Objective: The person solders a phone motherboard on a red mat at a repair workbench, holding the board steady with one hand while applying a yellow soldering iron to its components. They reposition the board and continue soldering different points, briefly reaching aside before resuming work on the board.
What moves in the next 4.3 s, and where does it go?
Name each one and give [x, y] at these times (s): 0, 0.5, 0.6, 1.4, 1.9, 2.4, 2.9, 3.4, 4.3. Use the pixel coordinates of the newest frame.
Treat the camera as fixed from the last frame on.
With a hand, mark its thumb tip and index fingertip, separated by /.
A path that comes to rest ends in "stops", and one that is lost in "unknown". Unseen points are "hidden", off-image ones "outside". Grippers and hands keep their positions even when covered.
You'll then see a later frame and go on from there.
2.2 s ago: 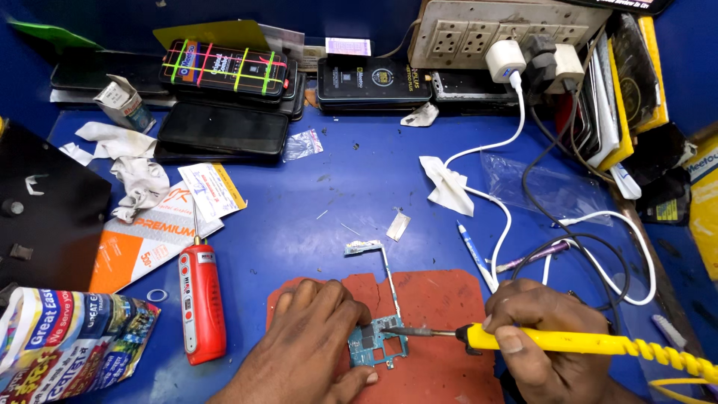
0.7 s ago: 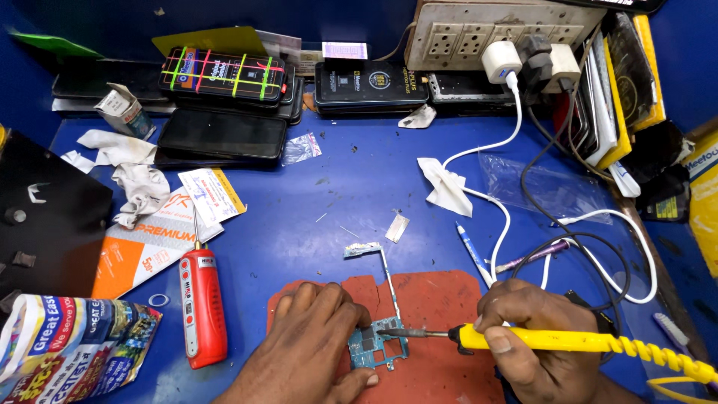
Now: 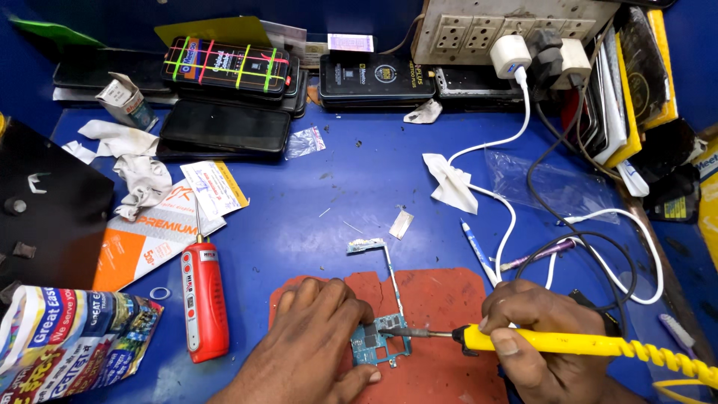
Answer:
yellow soldering iron: [550, 342] [564, 328] [614, 288] [655, 33] [652, 28] [670, 15] [629, 24] [634, 24] [577, 312]
blue phone motherboard: [379, 338] [382, 337] [385, 334] stops
left hand: [369, 380]/[363, 319] [370, 377]/[370, 315] [375, 374]/[371, 313] [387, 368]/[377, 312] [385, 371]/[374, 313] stops
right hand: [503, 331]/[496, 324] [523, 318]/[513, 307] [581, 274]/[563, 272] [642, 4]/outside [641, 26]/[629, 7] outside [621, 33]/[620, 14] [629, 35]/[634, 32] [571, 297]/[534, 289]

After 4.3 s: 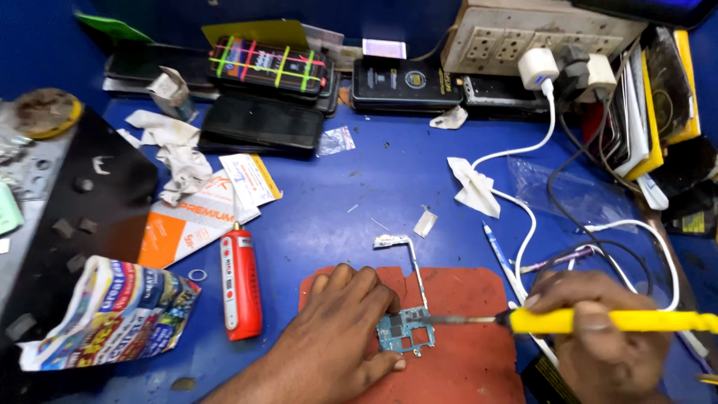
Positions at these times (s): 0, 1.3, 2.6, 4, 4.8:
yellow soldering iron: [595, 321] [573, 340] [568, 341] [562, 350] [569, 344]
left hand: [394, 367]/[390, 312] [380, 374]/[384, 311] [381, 373]/[380, 310] [375, 368]/[378, 317] [386, 364]/[388, 310]
right hand: [590, 305]/[551, 297] [506, 320]/[509, 322] [504, 322]/[503, 325] [503, 337]/[502, 333] [507, 327]/[507, 328]

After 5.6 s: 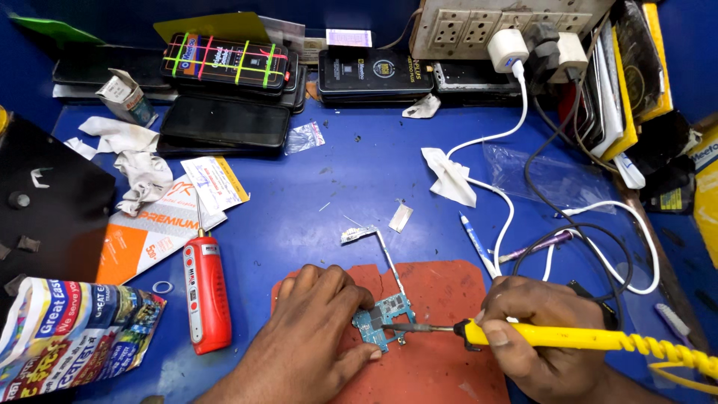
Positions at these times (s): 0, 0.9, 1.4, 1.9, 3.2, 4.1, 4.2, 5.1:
yellow soldering iron: [549, 337] [553, 333] [551, 331] [550, 331] [538, 335] [536, 338] stops
right hand: [492, 321]/[494, 318] [492, 318]/[491, 318] [490, 316]/[491, 318] [490, 315]/[491, 317] [474, 327]/[476, 321] [472, 326]/[474, 320] [471, 327]/[474, 322] [468, 333]/[471, 325]

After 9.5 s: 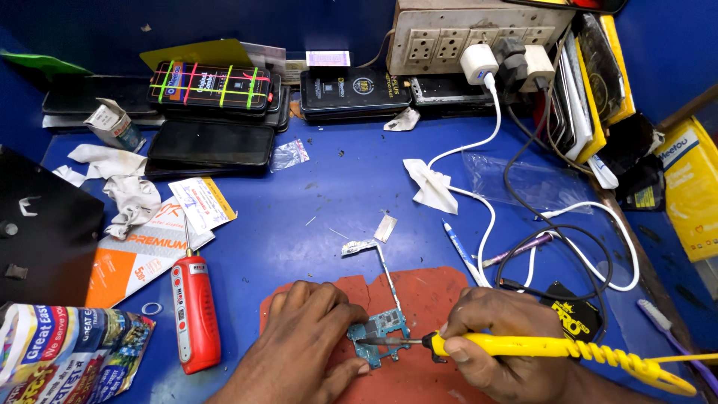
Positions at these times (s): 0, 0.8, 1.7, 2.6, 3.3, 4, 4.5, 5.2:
yellow soldering iron: [516, 346] [516, 349] [516, 348] [540, 341] [543, 336] [543, 338] [538, 338] [537, 342]
blue phone motherboard: [378, 336] [379, 337] [379, 338] [375, 340] [373, 348] stops
left hand: [361, 373]/[361, 318] [362, 374]/[361, 322] [360, 380]/[363, 321] [357, 381]/[356, 326] [352, 386]/[352, 331] stops
right hand: [451, 341]/[456, 335] [454, 346]/[459, 337] [451, 348]/[457, 338] [486, 328]/[486, 328] [491, 322]/[492, 325] [487, 324]/[490, 324] [484, 325]/[485, 325] [481, 329]/[483, 329]

